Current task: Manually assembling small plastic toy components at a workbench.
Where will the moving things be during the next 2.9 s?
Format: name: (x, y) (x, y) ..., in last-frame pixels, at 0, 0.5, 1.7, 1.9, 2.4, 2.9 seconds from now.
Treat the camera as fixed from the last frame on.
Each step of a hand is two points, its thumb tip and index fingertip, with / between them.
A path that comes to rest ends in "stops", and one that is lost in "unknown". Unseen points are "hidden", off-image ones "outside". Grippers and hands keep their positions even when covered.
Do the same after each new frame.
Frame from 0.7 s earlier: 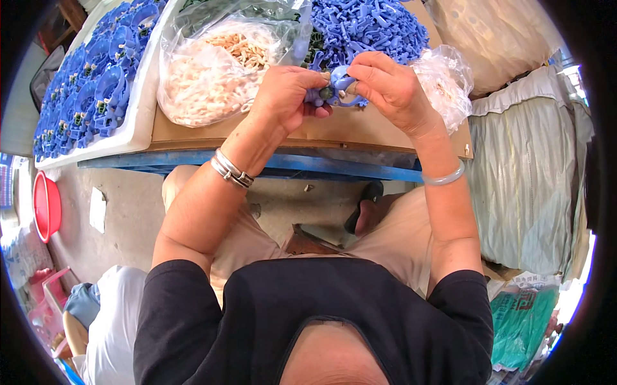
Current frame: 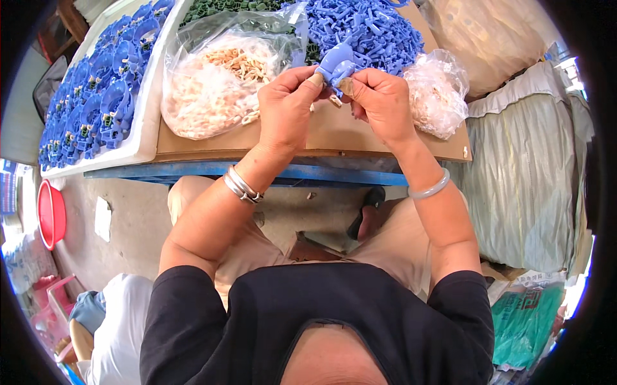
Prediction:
blue ring-shaped plastic toy body: (336, 69) (328, 70) (315, 68) stops
small blue plastic toy part: hidden hidden (371, 67) (372, 59) (351, 57) hidden
left hand: (315, 76)/(319, 66) (302, 70)/(313, 70) (290, 68)/(304, 66) stops
right hand: (344, 81)/(343, 91) (372, 76)/(371, 79) (383, 67)/(374, 48) (384, 68)/(375, 52) (358, 75)/(359, 59) (358, 72)/(367, 50)

